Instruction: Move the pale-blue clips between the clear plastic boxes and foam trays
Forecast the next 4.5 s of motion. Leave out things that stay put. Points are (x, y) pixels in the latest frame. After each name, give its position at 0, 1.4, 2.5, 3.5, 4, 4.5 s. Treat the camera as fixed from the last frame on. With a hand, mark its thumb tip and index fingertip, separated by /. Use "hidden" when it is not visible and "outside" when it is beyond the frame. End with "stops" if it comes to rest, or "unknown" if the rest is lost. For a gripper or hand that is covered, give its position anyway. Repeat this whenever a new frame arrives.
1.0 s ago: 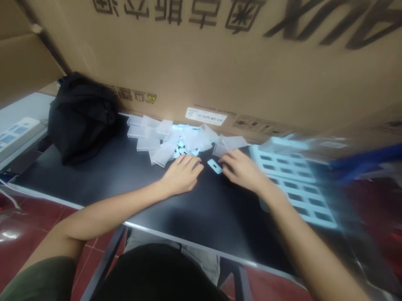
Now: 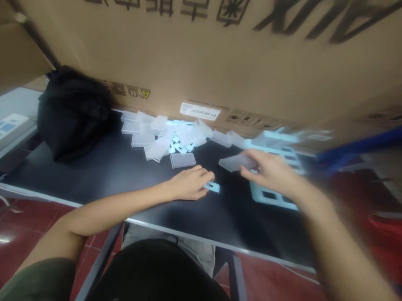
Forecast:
clear plastic box: (236, 162) (214, 181) (205, 185) (211, 178) stops
pale-blue slotted lid: (213, 186) (207, 184) (215, 187) (216, 178) stops
pale-blue clip: hidden hidden hidden (232, 171) (217, 171) (218, 172)
left hand: (206, 189)/(209, 184) (208, 189)/(210, 177) (213, 197)/(214, 183) (211, 188)/(214, 173) stops
right hand: (242, 167)/(238, 162) (223, 185)/(214, 179) (184, 144)/(186, 148) (240, 176)/(222, 175) (219, 172)/(220, 175) (219, 179)/(214, 175)

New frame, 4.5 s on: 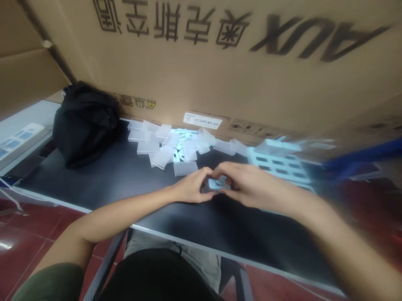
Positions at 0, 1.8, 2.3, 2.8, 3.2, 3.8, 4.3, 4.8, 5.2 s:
clear plastic box: (214, 184) hidden (311, 153) hidden hidden hidden hidden hidden hidden
clear plastic box: (185, 168) (185, 168) (185, 168) (185, 168) (190, 167) (196, 178) stops
clear plastic box: (224, 147) (224, 147) (224, 147) (224, 147) (225, 147) (220, 152) (221, 161) (229, 174) (227, 174)
pale-blue slotted lid: hidden hidden hidden hidden hidden hidden (193, 165) (210, 164) (213, 165)
left hand: (216, 196)/(216, 179) (214, 190)/(217, 179) (214, 190)/(216, 180) (210, 185)/(214, 182) (190, 180)/(188, 177) (183, 162)/(182, 163) (186, 165)/(190, 163) (208, 169)/(204, 167) (210, 175)/(210, 167)

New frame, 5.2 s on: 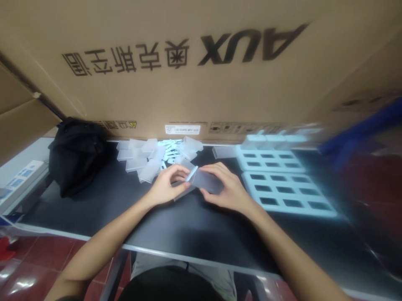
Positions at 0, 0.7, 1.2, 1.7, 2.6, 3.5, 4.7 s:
clear plastic box: (207, 181) (210, 187) (217, 188) (218, 190) (216, 188) (220, 186) (268, 159)
pale-blue slotted lid: (192, 174) (201, 184) (205, 184) (204, 185) (203, 184) (206, 180) (247, 154)
left hand: (190, 184)/(190, 177) (196, 195)/(200, 187) (186, 167)/(191, 167) (173, 145)/(174, 144) (169, 154)/(170, 156) (162, 149)/(162, 149) (195, 177)/(195, 174)
right hand: (203, 187)/(200, 172) (198, 193)/(197, 172) (203, 191)/(202, 176) (203, 193)/(202, 178) (199, 193)/(200, 177) (202, 189)/(202, 172) (241, 159)/(252, 142)

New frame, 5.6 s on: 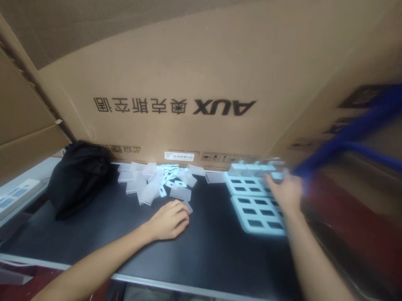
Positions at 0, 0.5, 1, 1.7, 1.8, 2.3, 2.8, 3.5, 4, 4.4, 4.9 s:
clear plastic box: (187, 208) (187, 208) (185, 212) (182, 213) (182, 213) (179, 210) (178, 209) (179, 207) (177, 206) (175, 212) (173, 214)
clear plastic box: (262, 177) (271, 175) (261, 176) hidden hidden hidden hidden hidden hidden hidden hidden
pale-blue slotted lid: hidden hidden hidden hidden hidden (185, 191) (194, 196) (192, 200) (185, 207) (180, 215) (180, 218)
left hand: (187, 222)/(187, 223) (187, 222)/(187, 223) (185, 227)/(185, 218) (183, 229)/(184, 213) (183, 229)/(185, 213) (185, 225)/(184, 200) (184, 224)/(184, 202) (185, 223)/(185, 198) (186, 222)/(183, 194) (187, 236)/(186, 202) (185, 232)/(186, 206)

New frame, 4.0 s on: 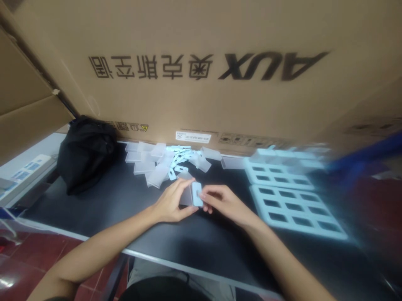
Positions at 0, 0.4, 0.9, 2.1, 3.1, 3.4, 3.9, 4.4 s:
clear plastic box: (189, 195) (186, 202) (185, 205) (184, 203) (189, 209) (193, 214) (257, 167) hidden
pale-blue slotted lid: (197, 194) (191, 202) (191, 205) (190, 203) (191, 205) (193, 213) (277, 169) hidden
pale-blue clip: hidden hidden hidden (203, 149) (200, 200) (197, 210) hidden hidden
left hand: (197, 210)/(195, 180) (197, 225)/(197, 188) (195, 220)/(198, 193) (195, 214)/(198, 197) (189, 210)/(203, 204) (192, 236)/(206, 206) (199, 221)/(204, 201) (201, 224)/(203, 215)
right hand: (197, 197)/(202, 205) (192, 203)/(200, 215) (186, 152)/(183, 151) (200, 161)/(198, 158) (193, 208)/(188, 203) (196, 220)/(184, 210) (274, 172)/(270, 166) unknown

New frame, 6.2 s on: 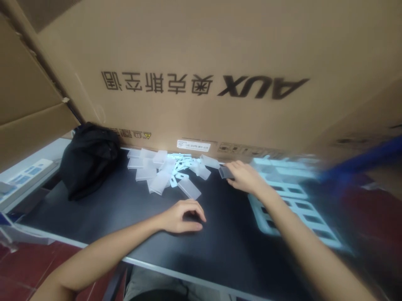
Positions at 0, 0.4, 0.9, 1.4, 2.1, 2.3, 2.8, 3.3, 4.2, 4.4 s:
clear plastic box: (226, 172) (225, 176) (225, 180) (225, 180) (222, 187) (229, 189) (224, 196) (217, 202) (209, 206) (208, 207)
clear plastic box: (210, 162) (208, 162) (225, 168) (230, 169) (237, 170) stops
pale-blue slotted lid: hidden hidden (192, 175) (198, 181) (205, 188) (210, 183) (211, 185) (208, 188) (204, 189) (204, 191)
left hand: (204, 230)/(203, 224) (204, 231)/(204, 226) (200, 207)/(202, 204) (192, 178)/(194, 178) (200, 189)/(203, 185) (205, 186)/(208, 183) (210, 191)/(208, 190) (206, 189)/(208, 189) (200, 192)/(203, 181) (199, 193)/(203, 182)
right hand: (229, 178)/(224, 167) (204, 176)/(206, 169) (226, 175)/(227, 165) (230, 171)/(234, 165) (227, 195)/(223, 185) (229, 197)/(225, 180) (226, 203)/(221, 182) (221, 207)/(215, 188) (213, 210)/(207, 190) (212, 212)/(205, 192)

